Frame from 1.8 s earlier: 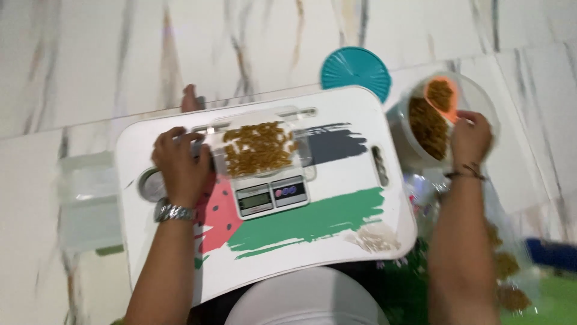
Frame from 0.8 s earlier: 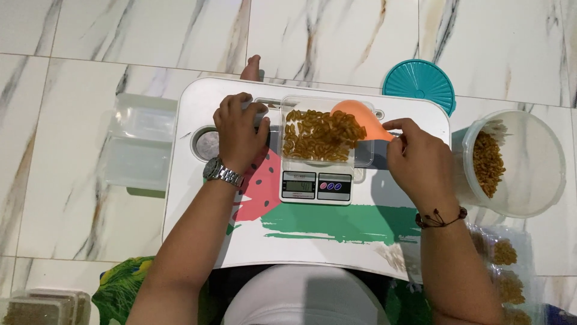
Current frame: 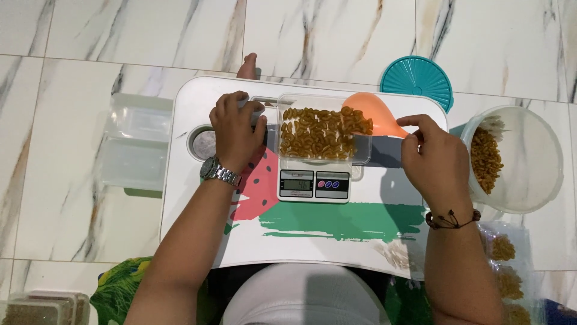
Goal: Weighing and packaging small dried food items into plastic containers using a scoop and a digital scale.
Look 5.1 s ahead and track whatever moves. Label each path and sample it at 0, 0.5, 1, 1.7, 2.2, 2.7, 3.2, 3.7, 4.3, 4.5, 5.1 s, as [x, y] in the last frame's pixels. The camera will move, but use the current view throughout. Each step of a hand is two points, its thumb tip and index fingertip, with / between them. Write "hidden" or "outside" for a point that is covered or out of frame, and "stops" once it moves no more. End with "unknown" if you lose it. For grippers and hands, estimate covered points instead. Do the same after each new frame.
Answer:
orange plastic scoop: [371, 116] [373, 115] [367, 119] [370, 118] [474, 127] [533, 132] [369, 112] [339, 114] [325, 124] [340, 116] [370, 109]
left hand: [263, 116]/[262, 109] [263, 119]/[261, 110] [264, 119]/[261, 110] [264, 118]/[262, 110] [261, 118]/[259, 108] [263, 116]/[261, 106] [279, 151]/[267, 90] [301, 163]/[279, 98] [302, 160]/[281, 100] [300, 164]/[278, 100] [231, 95]/[233, 85]
right hand: [417, 139]/[406, 124] [418, 142]/[405, 127] [412, 143]/[400, 128] [415, 144]/[402, 129] [503, 166]/[492, 148] [546, 173]/[547, 152] [413, 139]/[403, 117] [378, 136]/[369, 119] [369, 142]/[358, 130] [386, 138]/[374, 124] [414, 137]/[401, 121]

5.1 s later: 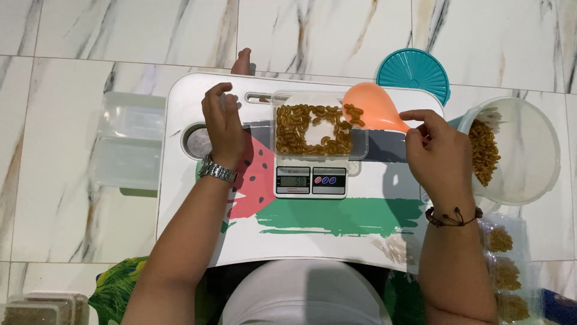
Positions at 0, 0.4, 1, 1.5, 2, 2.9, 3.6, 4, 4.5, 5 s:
orange plastic scoop: [372, 108] [371, 110] [478, 130] [469, 163] [477, 169] stops
clear rectangular plastic container: [320, 126] [320, 126] [320, 126] [320, 126] [327, 128] [207, 208] [183, 206] stops
clear rectangular plastic lid: [126, 162] [126, 162] [126, 162] [126, 162] [126, 162] [160, 160] [104, 165] [139, 216] [227, 196] [216, 192]
left hand: [230, 96]/[231, 85] [231, 96]/[236, 87] [228, 97]/[235, 89] [226, 100]/[236, 90] [233, 97]/[239, 88] [132, 162]/[121, 162] [74, 189]/[68, 186] [99, 238]/[82, 232] [189, 227]/[180, 223] [165, 215]/[166, 216]
right hand: [417, 136]/[403, 120] [414, 139]/[402, 123] [510, 168]/[501, 151] [478, 175]/[483, 180] [388, 131]/[381, 118] [267, 184]/[261, 165] [270, 171]/[279, 152] [258, 161]/[249, 147] [252, 163]/[251, 146] [253, 168]/[244, 143]

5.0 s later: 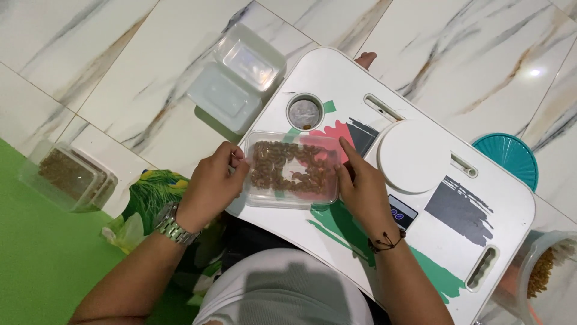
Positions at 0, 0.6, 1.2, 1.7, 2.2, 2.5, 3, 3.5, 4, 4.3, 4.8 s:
clear rectangular plastic container: [291, 171] [292, 170] [285, 169] [312, 147] [277, 106] [115, 81] [75, 180] [75, 182] [62, 188] [50, 192] [50, 192]
clear rectangular plastic lid: [291, 168] [291, 166] [285, 165] [316, 142] [284, 100] [119, 77] [75, 177] [75, 180] [60, 187] [47, 191] [47, 191]
clear rectangular plastic container: [250, 59] [250, 59] [250, 59] [250, 59] [250, 59] [250, 59] [250, 59] [250, 59] [250, 59] [250, 59] [257, 76]
left hand: [244, 165]/[241, 164] [246, 158]/[247, 160] [240, 152]/[245, 153] [255, 136]/[228, 114] [288, 145]/[258, 119] [145, 122]/[131, 118] [84, 202]/[94, 195] [86, 206]/[103, 203] [76, 211]/[103, 206] [242, 128]/[240, 119] [266, 110]/[263, 116]
right hand: [340, 168]/[343, 140] [341, 164]/[342, 136] [336, 168]/[334, 148] [359, 164]/[367, 139] [347, 177]/[363, 144] [311, 195]/[309, 173] [307, 196]/[304, 182] [307, 197]/[302, 185] [305, 202]/[298, 189] [297, 211]/[291, 199] [298, 213]/[290, 202]

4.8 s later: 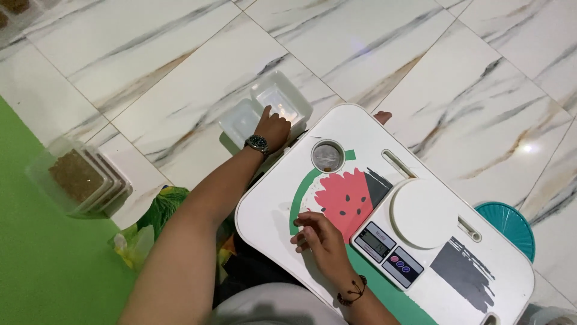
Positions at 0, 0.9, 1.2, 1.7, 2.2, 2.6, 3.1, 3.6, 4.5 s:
orange plastic scoop: outside outside outside outside outside [499, 314] [512, 303] [531, 303] [559, 291]
clear rectangular plastic container: [282, 97] [460, 231] [471, 222] [452, 202] [448, 198] stops
left hand: [285, 130]/[281, 135] [382, 193]/[389, 200] [415, 172]/[441, 176] [407, 153]/[431, 149] [390, 151]/[405, 129] [387, 152]/[391, 135] [386, 151]/[390, 135] [384, 148]/[390, 134] [388, 154]/[397, 139]
right hand: [306, 228]/[299, 217] [537, 266]/[523, 222] [525, 276]/[507, 233] [502, 246]/[492, 213] outside outside outside outside outside/[576, 324]

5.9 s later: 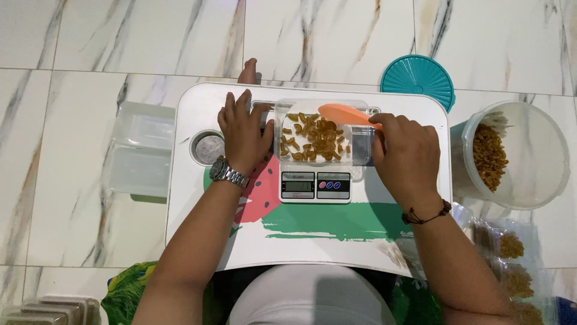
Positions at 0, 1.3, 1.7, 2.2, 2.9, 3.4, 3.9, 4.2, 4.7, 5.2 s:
orange plastic scoop: [347, 115] [530, 117] [462, 161] [474, 143] [488, 139] [415, 112] [331, 120] [341, 106] [344, 112] [454, 107]
left hand: [271, 121]/[267, 108] [268, 122]/[262, 104] [263, 123]/[252, 106] [262, 123]/[252, 106] [266, 124]/[255, 108] stops
right hand: [379, 133]/[376, 117] [533, 157]/[535, 141] [476, 175]/[479, 177] [500, 163]/[489, 163] [515, 158]/[503, 162] [461, 136]/[443, 123] [369, 137]/[363, 123] [377, 130]/[369, 113] [384, 137]/[373, 122] [477, 147]/[482, 128]

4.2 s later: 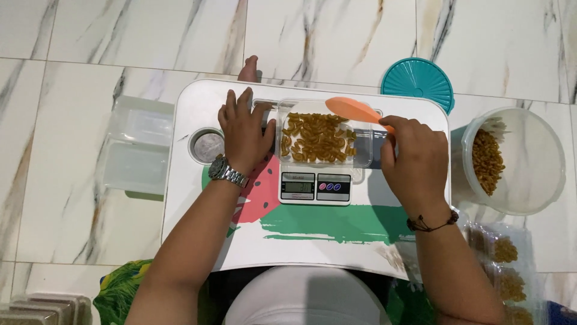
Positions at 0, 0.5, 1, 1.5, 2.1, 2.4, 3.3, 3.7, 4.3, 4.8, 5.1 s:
orange plastic scoop: [355, 110] [358, 116] [468, 114] [506, 118] [462, 163] [483, 145] [495, 117] [384, 105] [373, 101] [366, 101] [356, 102]
left hand: [272, 120]/[268, 107] [270, 120]/[266, 107] [270, 122]/[268, 106] [269, 123]/[266, 107] [266, 122]/[257, 105] [266, 121]/[256, 106] [267, 119]/[260, 100] [267, 119]/[265, 101] stops
right hand: [391, 136]/[384, 118] [398, 142]/[388, 127] [490, 155]/[497, 137] [521, 162]/[522, 143] [480, 173]/[474, 181] [502, 166]/[492, 167] [527, 155]/[515, 141] [427, 132]/[417, 116] [416, 127]/[412, 107] [409, 126]/[403, 108] [399, 125]/[393, 107]

